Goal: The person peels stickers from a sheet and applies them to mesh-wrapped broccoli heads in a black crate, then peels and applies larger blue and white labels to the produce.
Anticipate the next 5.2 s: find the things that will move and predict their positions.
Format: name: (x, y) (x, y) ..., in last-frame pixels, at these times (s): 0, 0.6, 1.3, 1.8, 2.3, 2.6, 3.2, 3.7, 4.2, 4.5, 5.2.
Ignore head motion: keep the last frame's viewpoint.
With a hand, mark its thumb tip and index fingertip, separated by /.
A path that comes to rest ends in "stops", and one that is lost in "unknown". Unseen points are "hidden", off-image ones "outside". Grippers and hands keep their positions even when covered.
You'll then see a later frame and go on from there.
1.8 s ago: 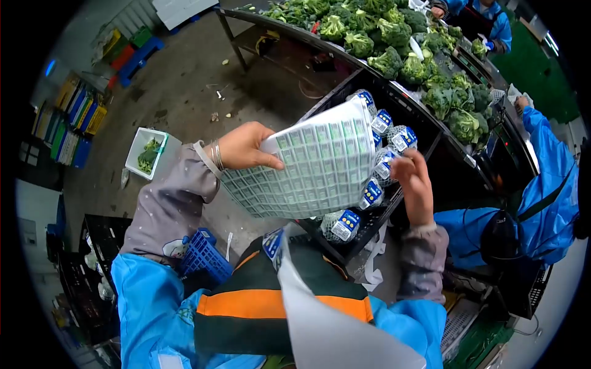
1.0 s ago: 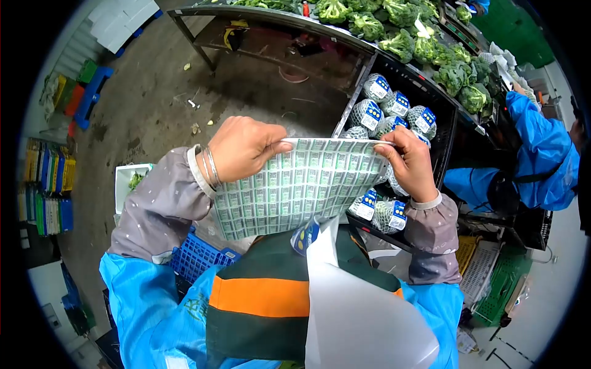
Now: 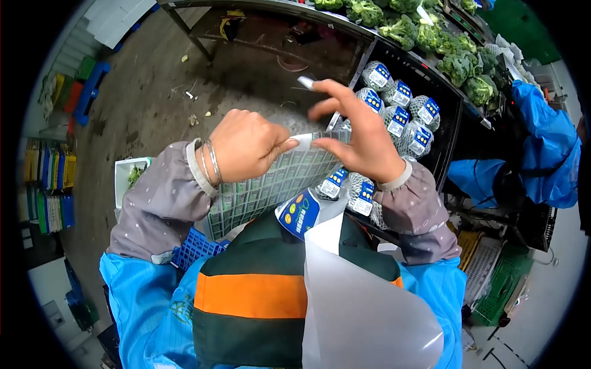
sheet of small green stickers: (268, 183) (272, 173) (224, 205) (237, 199) (240, 199) (243, 200) (259, 182) (290, 175) (289, 175) (302, 176) (312, 178)
left hand: (290, 142)/(266, 148) (252, 137)/(239, 144) (191, 190)/(184, 202) (208, 182)/(198, 194) (211, 184)/(202, 194) (217, 182)/(206, 191) (220, 175)/(217, 174) (273, 158)/(270, 152) (300, 147)/(296, 141) (309, 149)/(309, 137) (316, 156)/(309, 154)
right hand: (321, 140)/(322, 91) (353, 157)/(365, 122) (336, 165)/(355, 156) (338, 165)/(355, 157) (367, 175)/(381, 172) (370, 181)/(384, 177) (402, 196)/(401, 200) (356, 162)/(366, 137) (363, 146)/(372, 116) (359, 157)/(364, 131) (332, 161)/(336, 151)

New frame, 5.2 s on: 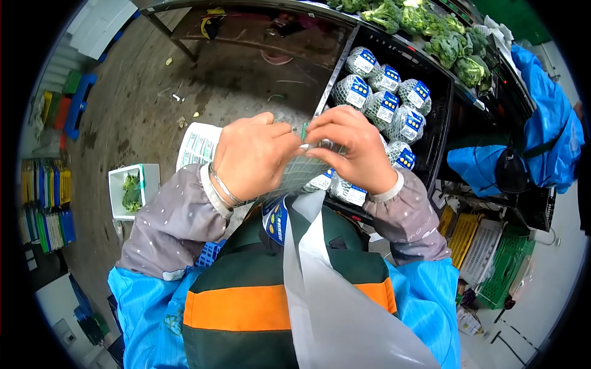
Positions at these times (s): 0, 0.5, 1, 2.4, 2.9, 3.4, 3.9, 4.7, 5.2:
sheet of small green stickers: (294, 173) (296, 170) (244, 181) (264, 183) (270, 180) (269, 179) (264, 176) (265, 182) (268, 184)
left hand: (296, 150)/(289, 148) (278, 157)/(281, 156) (231, 162)/(227, 164) (269, 162)/(262, 159) (272, 161)/(266, 158) (271, 159)/(265, 157) (260, 151)/(253, 152) (258, 160)/(250, 163) (260, 159)/(252, 161)
right hand: (314, 154)/(318, 143) (326, 158)/(316, 135) (348, 117)/(363, 114) (297, 150)/(298, 142) (305, 154)/(300, 141) (313, 144)/(309, 123) (370, 134)/(382, 120) (418, 123)/(421, 124) (418, 110)/(420, 108)

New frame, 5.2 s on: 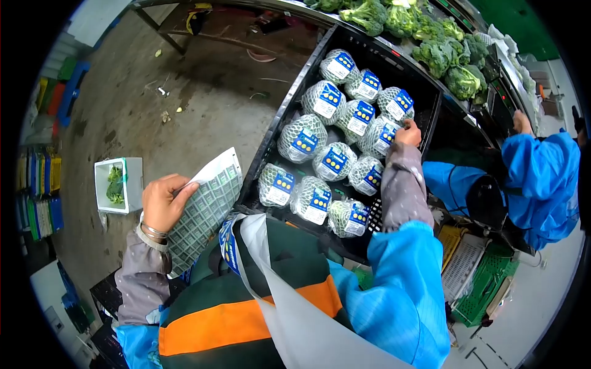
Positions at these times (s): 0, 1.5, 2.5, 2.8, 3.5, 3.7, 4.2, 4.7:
sheet of small green stickers: (203, 210) (239, 178) (244, 164) (246, 166) (256, 188) (255, 185) (252, 201) (267, 188)
left hand: (195, 186)/(190, 186) (188, 168)/(175, 139) (181, 173)/(169, 145) (188, 184)/(182, 150) (192, 180)/(192, 176) (193, 168)/(192, 167) (236, 177)/(241, 169) (243, 168)/(247, 164)
right hand: (396, 123)/(399, 120) (308, 153)/(314, 124) (318, 159)/(321, 135) (318, 159)/(320, 140) (330, 166)/(332, 159) (336, 166)/(335, 161) (247, 158)/(245, 142) (261, 157)/(262, 118)

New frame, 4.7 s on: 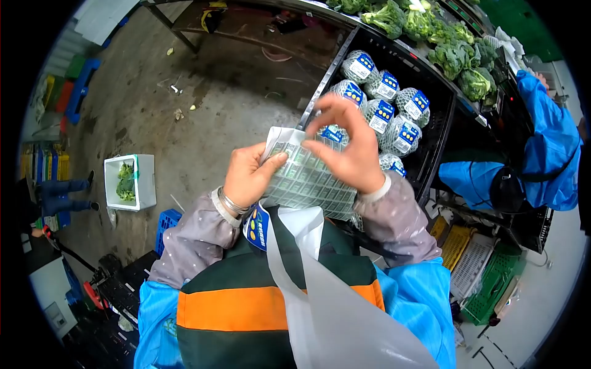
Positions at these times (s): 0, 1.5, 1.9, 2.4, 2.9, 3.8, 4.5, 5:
sheet of small green stickers: (307, 177) (309, 164) (309, 163) (311, 163) (316, 149) (320, 150) (327, 155) (328, 157)
left hand: (284, 157)/(287, 154) (267, 163)/(269, 161) (269, 163)/(271, 160) (270, 162)/(272, 160) (274, 141)/(275, 137) (290, 136)/(292, 135) (287, 143)/(288, 142) (293, 148)/(294, 148)
right hand: (309, 145)/(316, 107) (384, 102)/(399, 101) (410, 112)/(412, 114) (425, 103)/(425, 106) (422, 87)/(427, 85) (336, 130)/(332, 101) (397, 74)/(410, 77) (395, 72)/(402, 69)

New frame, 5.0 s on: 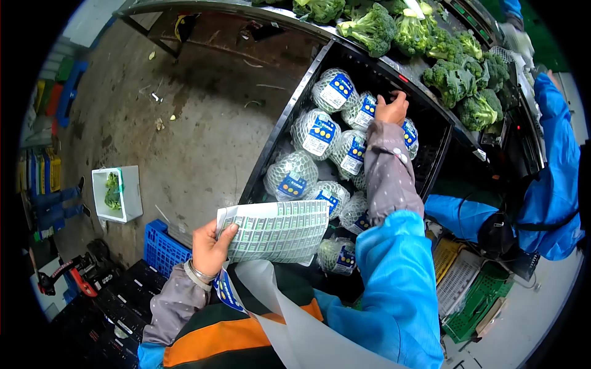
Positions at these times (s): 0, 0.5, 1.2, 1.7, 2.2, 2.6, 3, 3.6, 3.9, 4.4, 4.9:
sheet of small green stickers: (275, 232) (274, 231) (279, 283) (280, 346) (289, 360) (274, 345) (286, 357) (271, 347) (285, 294) (310, 303) (355, 327)
strip of blue and white labels: (228, 289) (228, 289) (228, 289) (228, 289) (228, 289) (228, 289) (228, 289) (228, 289) (228, 289) (253, 308) (185, 275)
left hand: (235, 226)/(238, 222) (235, 227)/(238, 220) (221, 254)/(226, 245) (224, 305)/(226, 293) (252, 326)/(257, 326) (269, 333)/(248, 322) (273, 317)/(268, 312) (264, 293)/(254, 284) outside outside/(194, 364) (126, 281)/(122, 277)
right hand: (380, 96)/(389, 93) (347, 76)/(351, 74) (354, 271)/(376, 242) (360, 330)/(381, 316) (339, 355)/(348, 357) (364, 330)/(365, 325) (304, 327)/(311, 319) (285, 314)/(290, 314) (334, 287)/(340, 279) (348, 331)/(358, 326) (375, 350)/(385, 345)

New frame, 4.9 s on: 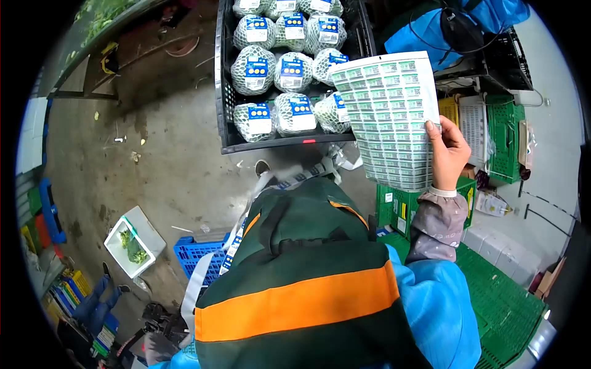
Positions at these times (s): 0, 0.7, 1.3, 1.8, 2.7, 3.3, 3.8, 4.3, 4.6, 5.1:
sheet of small green stickers: (390, 120) (487, 205) (509, 169) (546, 121) (548, 85) (548, 85) (548, 85) hidden hidden hidden
strip of blue and white labels: (226, 258) (355, 190) (425, 138) (457, 98) (508, 94) (506, 83) (504, 86) (496, 89) (500, 99) (504, 81)
single blue and white label: hidden hidden hidden hidden (543, 86) (541, 82) (538, 80) (504, 18) (493, 18) (530, 44)
left hand: (170, 295)/(165, 294) (410, 194)/(402, 193) (465, 140)/(459, 133) (496, 100)/(492, 95) (535, 85)/(534, 85) (535, 85)/(533, 76) (530, 82)/(529, 78) (528, 90)/(525, 88) (529, 93)/(526, 91) (531, 76)/(528, 72)
right hand: (429, 124)/(434, 116) (502, 218)/(503, 216) (519, 179)/(520, 179) (556, 129)/(557, 130) (537, 89)/(534, 86) (535, 83)/(531, 76) (533, 80)/(530, 77) (503, 17)/(500, 14) (490, 16)/(488, 10) (533, 74)/(530, 73)

